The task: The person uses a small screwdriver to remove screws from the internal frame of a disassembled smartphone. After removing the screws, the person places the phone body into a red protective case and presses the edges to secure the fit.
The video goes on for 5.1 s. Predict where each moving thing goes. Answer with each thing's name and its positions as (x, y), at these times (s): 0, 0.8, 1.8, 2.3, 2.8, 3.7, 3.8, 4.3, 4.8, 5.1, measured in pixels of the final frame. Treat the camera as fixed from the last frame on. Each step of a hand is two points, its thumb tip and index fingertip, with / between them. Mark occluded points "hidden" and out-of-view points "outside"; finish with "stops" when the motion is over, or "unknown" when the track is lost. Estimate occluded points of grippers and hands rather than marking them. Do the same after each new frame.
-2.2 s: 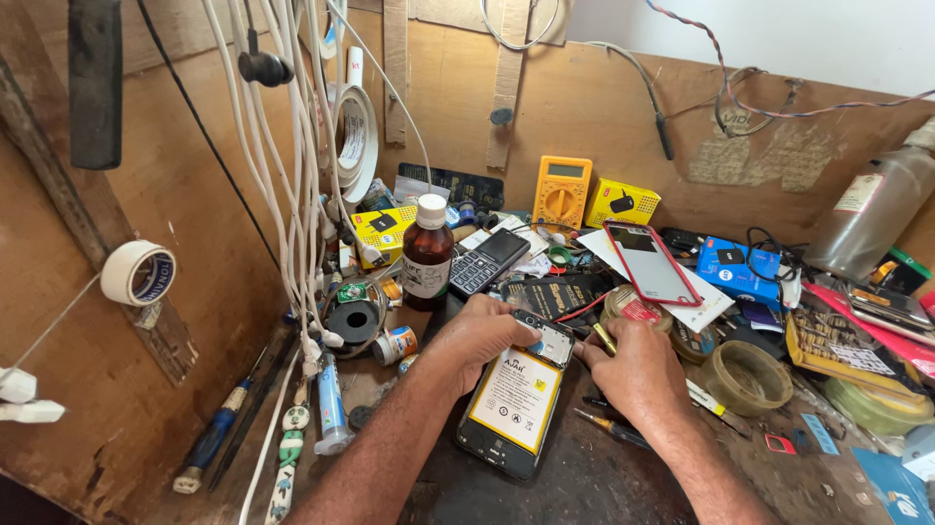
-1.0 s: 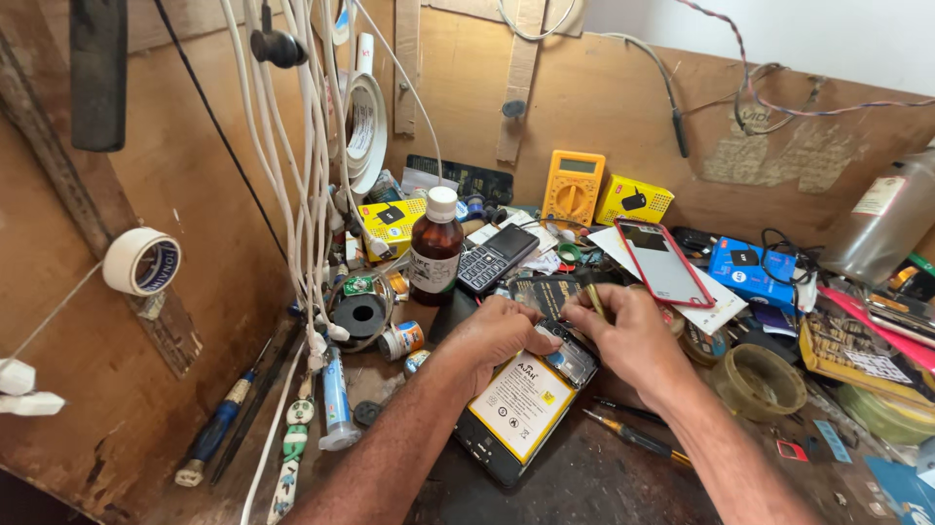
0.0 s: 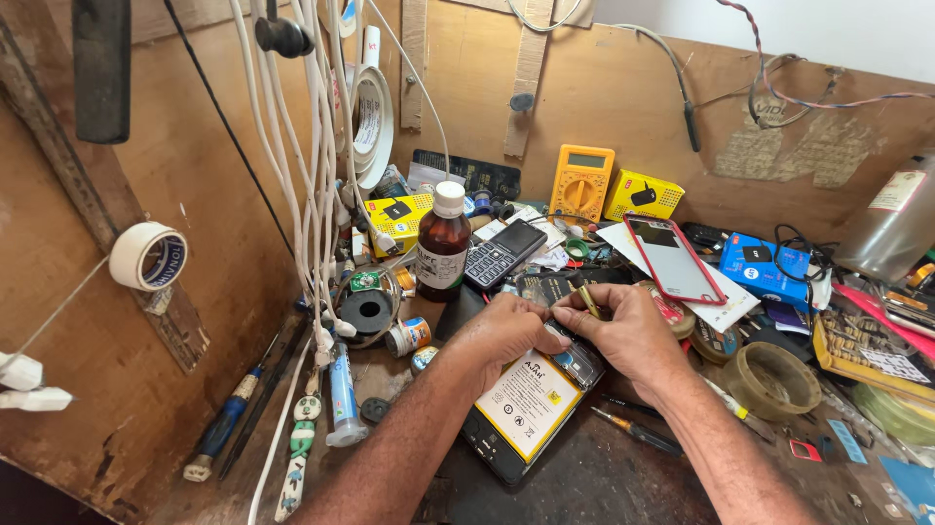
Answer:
small yellow screwdriver with black cap: (589, 302) (619, 281) (601, 292) (592, 275) (585, 270) (583, 268) (588, 267) (580, 268) (582, 268) (622, 273)
left hand: (566, 343)/(548, 314) (563, 338)/(548, 315) (562, 342)/(561, 331) (561, 340)/(557, 326) (555, 339)/(545, 319) (558, 342)/(559, 327) (557, 340)/(553, 327) (559, 337)/(553, 319) (558, 340)/(547, 322) (553, 342)/(544, 323)
right hand: (558, 314)/(558, 312) (611, 279)/(641, 251) (595, 290)/(618, 254) (573, 280)/(587, 249) (561, 276)/(589, 249) (564, 277)/(578, 248) (560, 272)/(589, 249) (558, 280)/(577, 246) (559, 277)/(583, 247) (614, 260)/(650, 220)

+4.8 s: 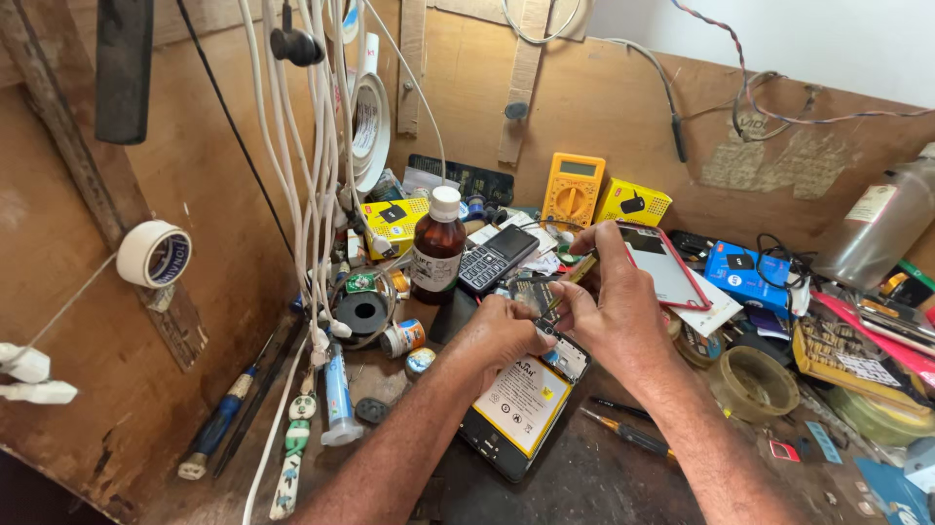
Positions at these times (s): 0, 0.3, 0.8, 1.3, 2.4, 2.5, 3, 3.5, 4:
small yellow screwdriver with black cap: (577, 271) (615, 277) (596, 324) (589, 325) (579, 326) (579, 321) (582, 323) (576, 327) (572, 333)
left hand: (553, 341)/(542, 324) (548, 343)/(539, 325) (543, 341)/(529, 324) (532, 353)/(529, 317) (543, 357)/(551, 326) (544, 359)/(558, 333) (540, 354)/(539, 322) (536, 342)/(540, 322) (533, 343)/(522, 312)
right hand: (555, 280)/(578, 252) (608, 264)/(642, 226) (588, 333)/(588, 321) (575, 334)/(587, 324) (559, 334)/(572, 333) (558, 325)/(570, 322) (561, 331)/(570, 334) (554, 333)/(568, 334) (551, 341)/(562, 339)

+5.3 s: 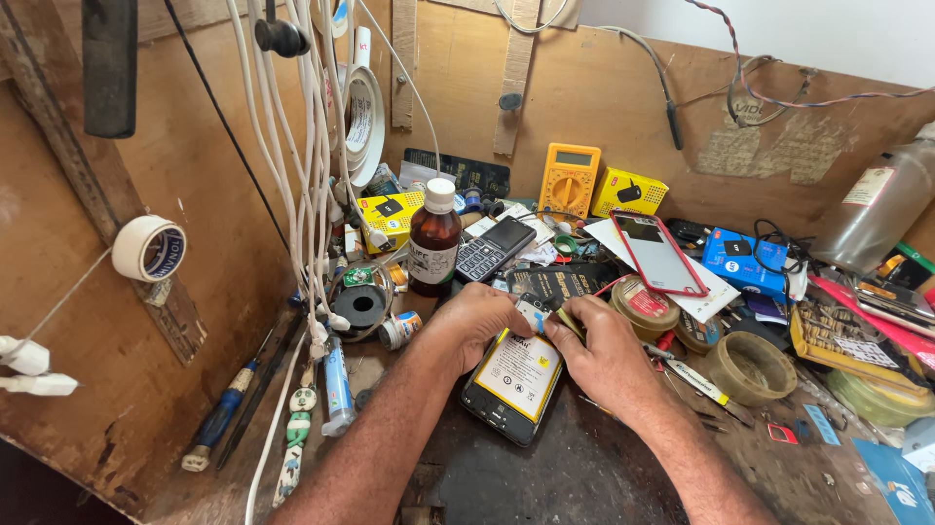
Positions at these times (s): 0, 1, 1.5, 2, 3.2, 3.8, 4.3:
small yellow screwdriver with black cap: (570, 322) (587, 315) (580, 314) (619, 278) (588, 298) stops
left hand: (532, 331)/(524, 302) (532, 331)/(517, 299) (535, 319)/(535, 309) (535, 314)/(534, 294) (529, 313)/(531, 285) stops
right hand: (548, 326)/(563, 326) (560, 318)/(574, 318) (553, 320)/(570, 314) (597, 273)/(595, 264) (588, 296)/(603, 263) stops

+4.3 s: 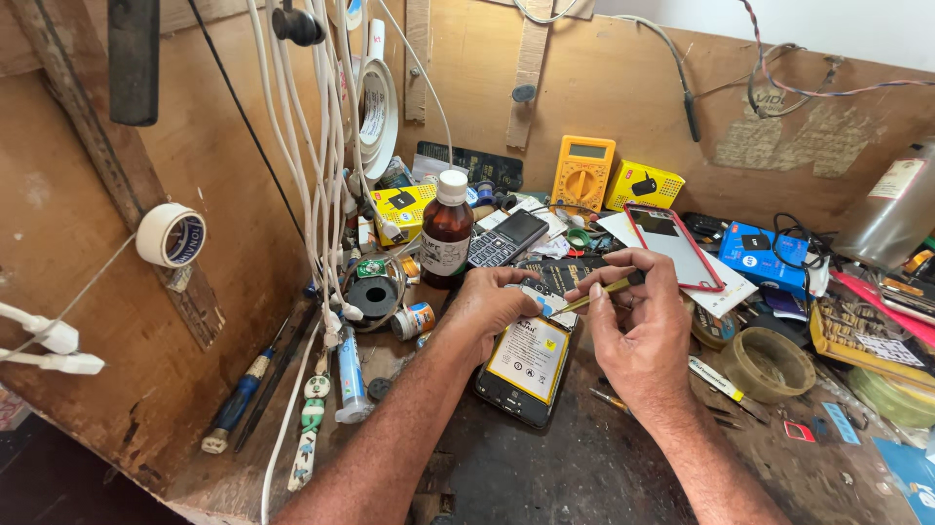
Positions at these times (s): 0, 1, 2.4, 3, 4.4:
small yellow screwdriver with black cap: (596, 293) (583, 276) (591, 273) stops
right hand: (596, 289)/(611, 259) (554, 282)/(585, 251) (562, 276)/(590, 246) (563, 281)/(596, 258) (566, 280)/(591, 256)

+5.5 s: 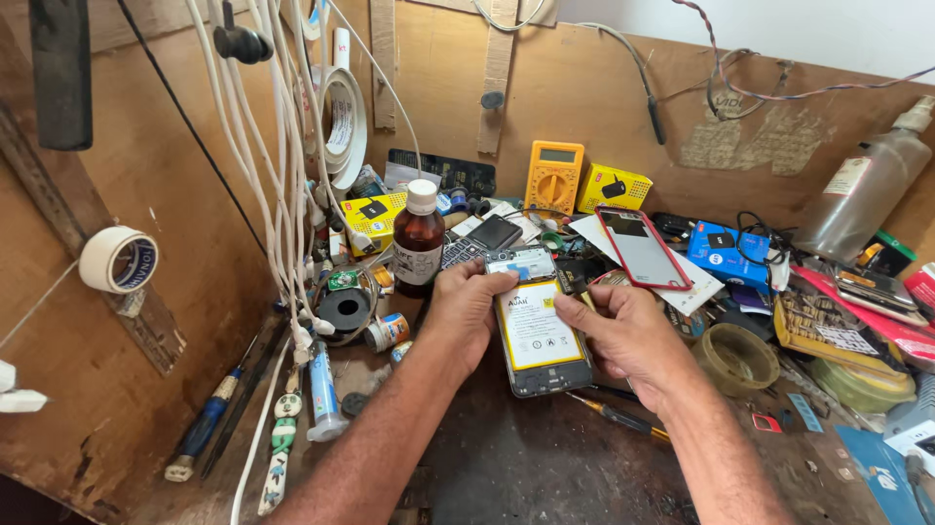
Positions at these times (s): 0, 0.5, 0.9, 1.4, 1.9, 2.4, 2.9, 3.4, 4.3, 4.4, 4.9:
opened smartphone with yellow-edged battery: (536, 322) (543, 351) (539, 364) (536, 372) (534, 376) stops
small yellow screwdriver with black cap: (587, 300) (608, 297) (623, 314) (607, 314) (590, 317) (601, 317) (596, 318) (582, 319) (591, 326) (588, 326) (590, 307)
left hand: (513, 275)/(505, 260) (520, 291)/(517, 287) (519, 303)/(514, 298) (521, 310)/(522, 296) (517, 314)/(507, 298) (520, 319)/(523, 300) (518, 318)/(519, 302) stops
right hand: (559, 300)/(558, 313) (579, 294)/(575, 316) (604, 327)/(622, 326) (583, 326)/(599, 323) (581, 318)/(596, 317) (576, 318)/(594, 312) (566, 329)/(588, 326) (569, 327)/(587, 325) (563, 335)/(577, 328) (555, 338)/(573, 321) (565, 306)/(572, 314)

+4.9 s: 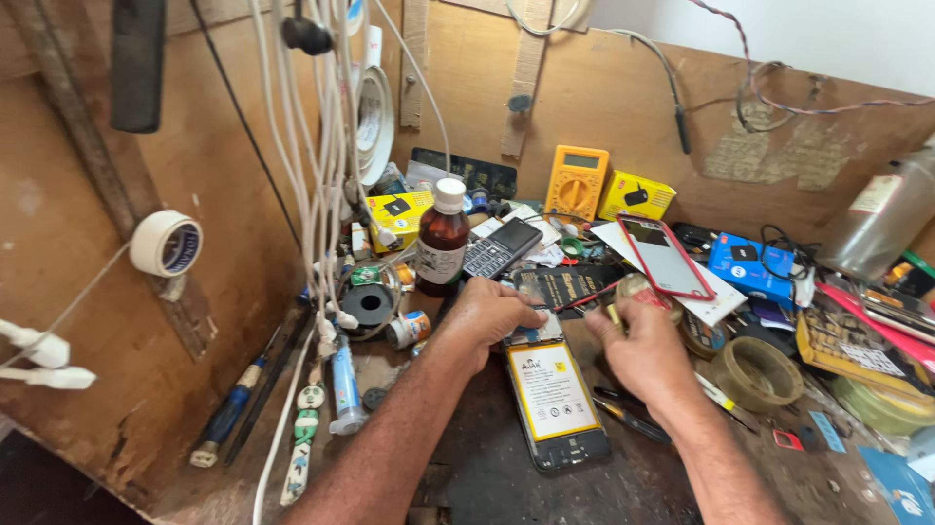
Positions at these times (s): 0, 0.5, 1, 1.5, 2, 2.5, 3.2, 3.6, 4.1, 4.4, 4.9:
small yellow screwdriver with black cap: (615, 316) (578, 297) (577, 300) (580, 301) (641, 275) (637, 275) (610, 277) (610, 279) (606, 279) stops
right hand: (589, 315)/(595, 322) (551, 295)/(552, 309) (548, 299)/(549, 311) (553, 308)/(555, 311) (637, 263)/(628, 260) (609, 274)/(661, 225) (591, 285)/(640, 230) (590, 284)/(635, 231) (587, 285)/(633, 233) (586, 285)/(632, 233) (583, 287)/(625, 235)

